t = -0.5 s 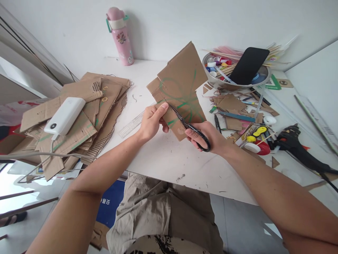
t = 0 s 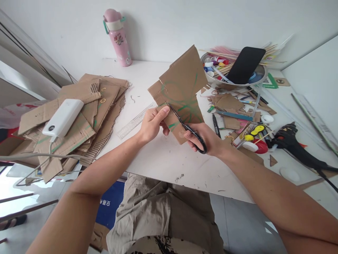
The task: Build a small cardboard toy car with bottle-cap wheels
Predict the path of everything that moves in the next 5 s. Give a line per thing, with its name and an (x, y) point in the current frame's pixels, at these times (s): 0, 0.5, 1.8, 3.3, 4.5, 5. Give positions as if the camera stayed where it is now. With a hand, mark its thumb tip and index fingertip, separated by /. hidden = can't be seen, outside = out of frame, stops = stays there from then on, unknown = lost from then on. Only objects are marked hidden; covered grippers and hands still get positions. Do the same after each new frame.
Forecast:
black-handled scissors: (188, 129) (187, 129) (190, 127) (205, 111) (211, 105) (207, 107)
notched cardboard sheet with green drawing: (181, 92) (180, 95) (183, 96) (174, 89) (139, 87) (143, 89)
small cardboard strip with green and red printed side: hidden hidden hidden (177, 112) (183, 109) (171, 108)
left hand: (172, 102)/(171, 125) (171, 98)/(167, 117) (172, 98)/(162, 117) (157, 88)/(151, 111) (137, 95)/(137, 94) (165, 95)/(167, 96)
right hand: (177, 131)/(186, 138) (181, 131)/(189, 138) (181, 130)/(189, 136) (183, 123)/(196, 122) (183, 112)/(197, 117) (185, 111)/(191, 118)

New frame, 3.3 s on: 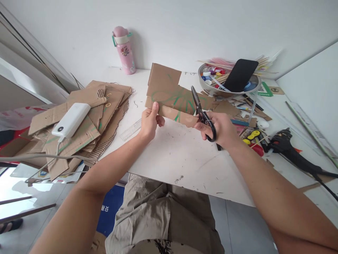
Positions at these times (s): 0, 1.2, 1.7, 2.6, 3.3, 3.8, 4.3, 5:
black-handled scissors: (202, 116) (208, 111) (206, 113) (204, 119) (190, 127) stops
notched cardboard sheet with green drawing: (174, 96) (142, 93) (145, 95) stops
small cardboard strip with green and red printed side: (177, 116) (183, 114) (172, 113) (172, 135) (169, 126) stops
left hand: (159, 94)/(153, 115) (140, 100)/(140, 100) (167, 101)/(168, 101) (185, 133)/(179, 127) (188, 119)/(174, 123) (189, 121)/(175, 125) stops
right hand: (182, 127)/(194, 126) (182, 116)/(196, 122) (184, 115)/(191, 122) (177, 123)/(189, 127) (177, 135)/(187, 130) (177, 135)/(188, 130) (172, 134)/(187, 134) (172, 135)/(187, 128)

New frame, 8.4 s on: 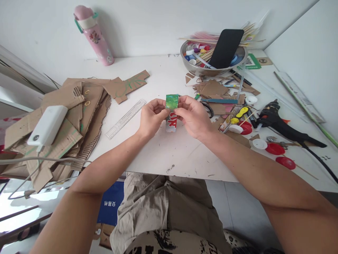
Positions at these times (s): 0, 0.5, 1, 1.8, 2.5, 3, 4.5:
left hand: (170, 110)/(163, 107) (170, 110)/(166, 106) (172, 110)/(162, 109) (172, 107)/(164, 110) (177, 108)/(172, 115) (169, 112)/(168, 115) (172, 112)/(165, 109)
right hand: (168, 112)/(175, 105) (167, 111)/(175, 104) (168, 111)/(175, 107) (169, 110)/(179, 107) (166, 109)/(167, 108) (173, 115)/(161, 110) (165, 112)/(173, 107)

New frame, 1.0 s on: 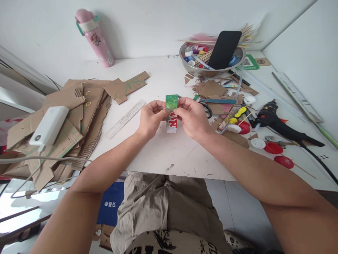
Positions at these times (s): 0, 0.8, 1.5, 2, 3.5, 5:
left hand: (171, 110)/(162, 109) (172, 108)/(164, 110) (176, 108)/(171, 115) (168, 113)/(168, 115) (171, 112)/(165, 109) (169, 110)/(160, 110)
right hand: (167, 112)/(174, 107) (168, 110)/(178, 107) (165, 109)/(166, 108) (172, 115)/(160, 110) (164, 113)/(172, 107) (166, 112)/(172, 108)

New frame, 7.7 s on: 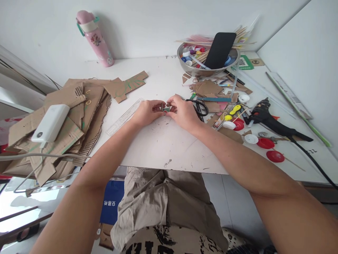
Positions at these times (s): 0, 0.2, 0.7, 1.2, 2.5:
small cardboard strip with green and red printed side: (166, 109) (166, 109) (166, 109) (165, 104) (175, 104)
left hand: (165, 114)/(164, 110) (164, 114)/(165, 110) (165, 114)/(165, 110) (164, 107)/(163, 99) (170, 102)/(172, 113)
right hand: (163, 114)/(163, 106) (163, 114)/(162, 106) (163, 114)/(164, 106) (158, 107)/(168, 99) (168, 101)/(170, 108)

